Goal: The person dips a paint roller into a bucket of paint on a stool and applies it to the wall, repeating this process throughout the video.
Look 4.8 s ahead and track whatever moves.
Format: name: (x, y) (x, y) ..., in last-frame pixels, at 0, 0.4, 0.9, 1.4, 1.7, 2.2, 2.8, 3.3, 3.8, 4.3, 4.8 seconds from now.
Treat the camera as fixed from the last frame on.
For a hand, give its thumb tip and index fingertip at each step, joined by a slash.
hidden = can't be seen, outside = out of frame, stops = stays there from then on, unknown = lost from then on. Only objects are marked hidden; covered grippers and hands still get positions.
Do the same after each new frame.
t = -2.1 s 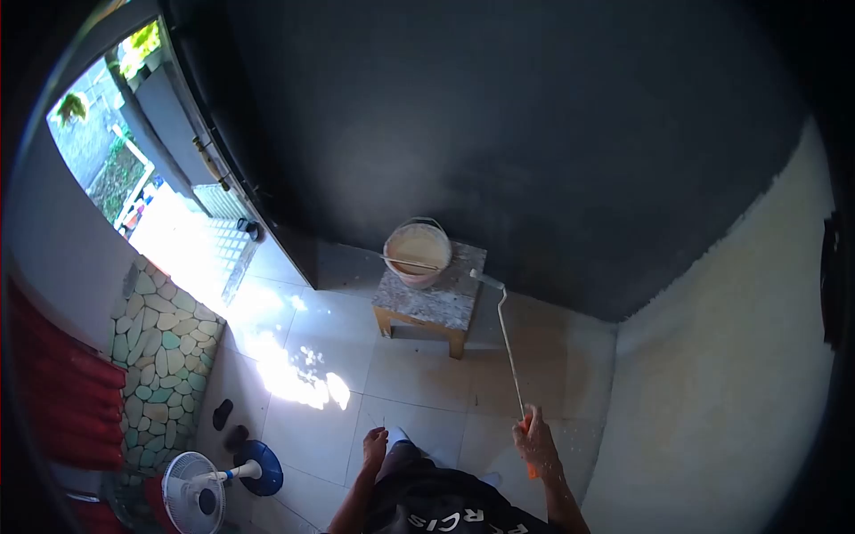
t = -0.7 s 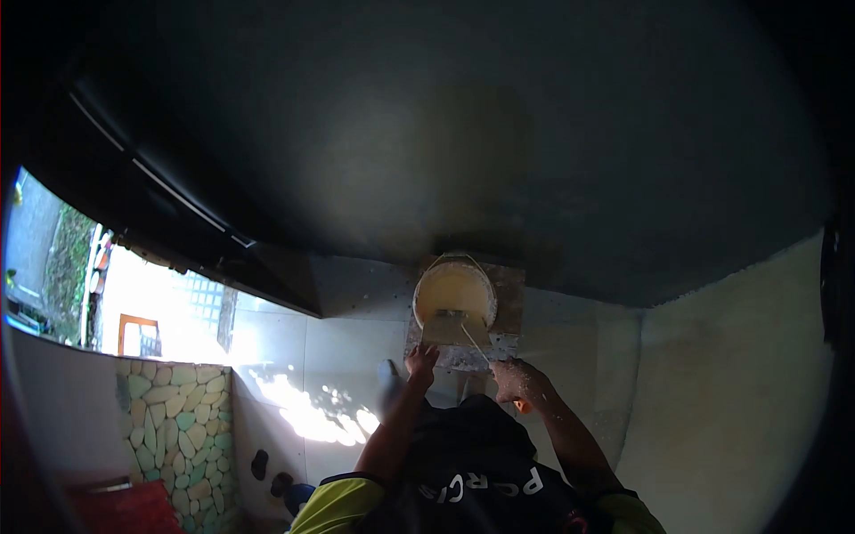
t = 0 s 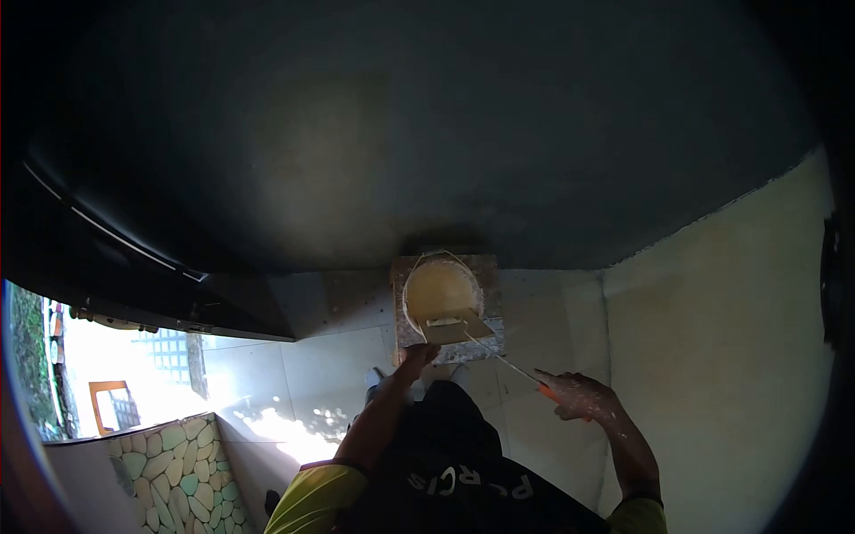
long paint roller with orange handle: (502, 360) (489, 347) (482, 342) (508, 361) (495, 351) (500, 358) (502, 359) (509, 365) (513, 368) (532, 386) (579, 441)
left hand: (434, 345)/(433, 347) (431, 345)/(430, 349) (431, 345)/(432, 349) (431, 347)/(431, 350) (431, 346)/(431, 349) (430, 346)/(431, 350) (429, 346)/(430, 349) (430, 345)/(430, 349) (430, 346)/(430, 350) (390, 370)/(388, 374) (402, 397)/(399, 398)
right hand: (557, 411)/(542, 379) (528, 383)/(524, 368) (513, 375)/(508, 360) (558, 405)/(549, 378) (531, 390)/(523, 369) (540, 402)/(530, 380) (544, 406)/(538, 384) (552, 412)/(543, 388) (559, 419)/(555, 394) (549, 468)/(557, 462) (541, 497)/(538, 501)

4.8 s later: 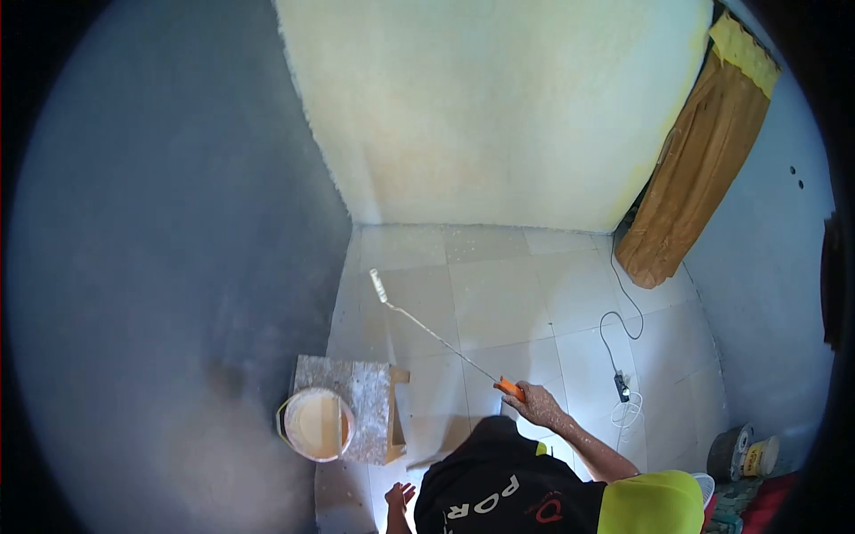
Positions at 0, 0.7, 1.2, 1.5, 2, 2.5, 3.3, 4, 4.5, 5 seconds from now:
long paint roller with orange handle: (448, 346) (582, 259) (581, 190) (580, 166) (578, 151) (557, 156) (566, 163) (545, 186) (554, 142) (534, 207)
left hand: (396, 483)/(399, 484) (454, 399)/(442, 393) (456, 336)/(444, 336) (479, 281)/(476, 285) (518, 280)/(516, 283) (551, 271)/(541, 276) (479, 270)/(478, 271) (531, 293)/(528, 292) (531, 296)/(528, 296) (515, 299)/(514, 299)
right hand: (503, 400)/(516, 395) (612, 316)/(615, 321) (605, 241)/(608, 246) (607, 206)/(610, 209) (621, 178)/(623, 180) (589, 191)/(592, 193) (565, 196)/(562, 202) (548, 214)/(546, 222) (547, 171)/(542, 177) (532, 238)/(532, 243)

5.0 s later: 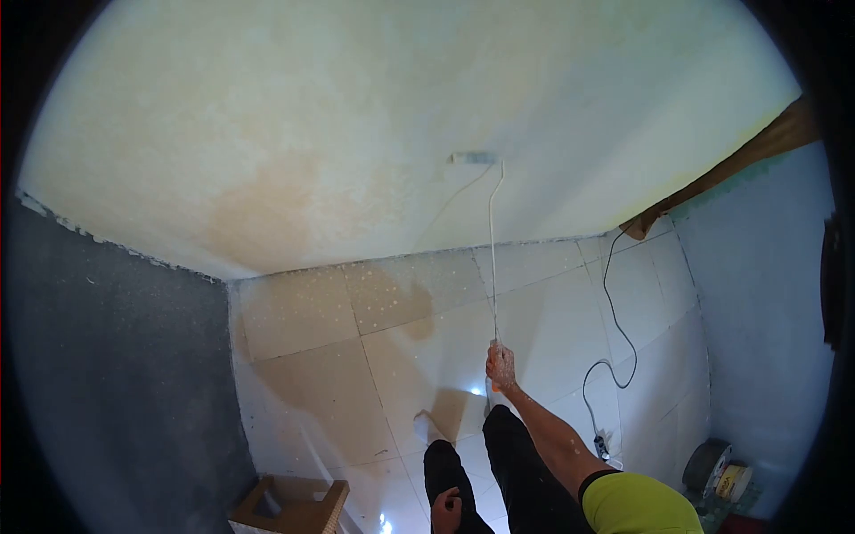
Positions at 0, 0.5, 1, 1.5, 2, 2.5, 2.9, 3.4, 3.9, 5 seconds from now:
long paint roller with orange handle: (493, 267) (503, 227) (484, 269) (453, 249) (516, 227) (492, 277) (504, 217) (471, 275) (484, 271) (500, 258)
right hand: (490, 347)/(489, 357) (484, 320)/(484, 319) (483, 343)/(482, 343) (451, 327)/(453, 326) (483, 302)/(480, 315) (490, 339)/(493, 352) (475, 294)/(477, 302) (456, 351)/(456, 353) (469, 338)/(464, 354) (491, 329)/(489, 346)

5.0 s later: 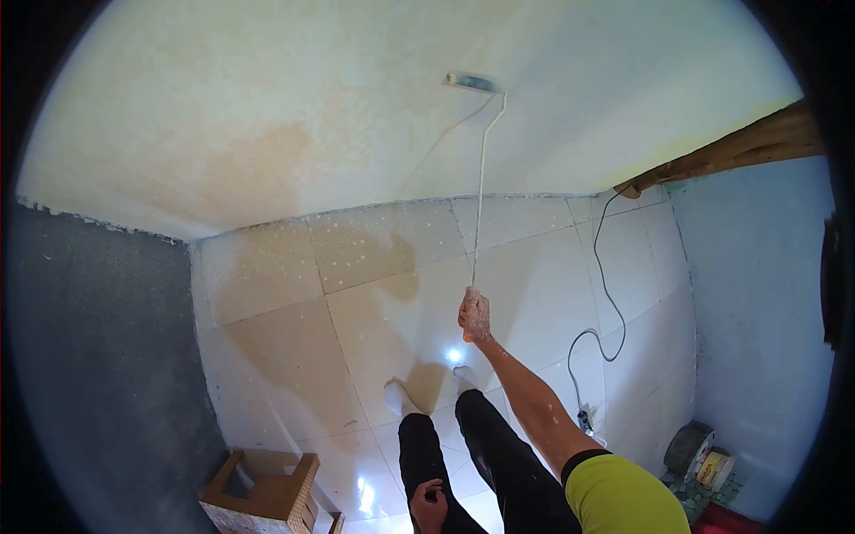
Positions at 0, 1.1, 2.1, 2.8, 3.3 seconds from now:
long paint roller with orange handle: (480, 203) (513, 128) (447, 211) (444, 154) (459, 233)
right hand: (467, 288)/(464, 308) (473, 221)/(466, 243) (457, 296)/(462, 304) (433, 263)/(437, 265) (459, 313)/(460, 329)

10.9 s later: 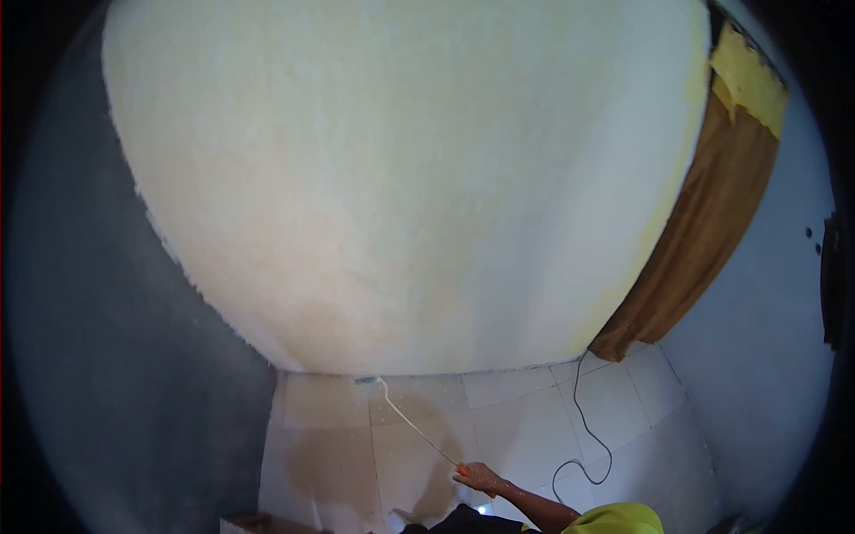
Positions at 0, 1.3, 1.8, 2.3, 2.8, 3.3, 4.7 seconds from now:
long paint roller with orange handle: (421, 434) outside outside outside outside hidden hidden
right hand: (450, 478)/(457, 472) outside outside outside outside unknown

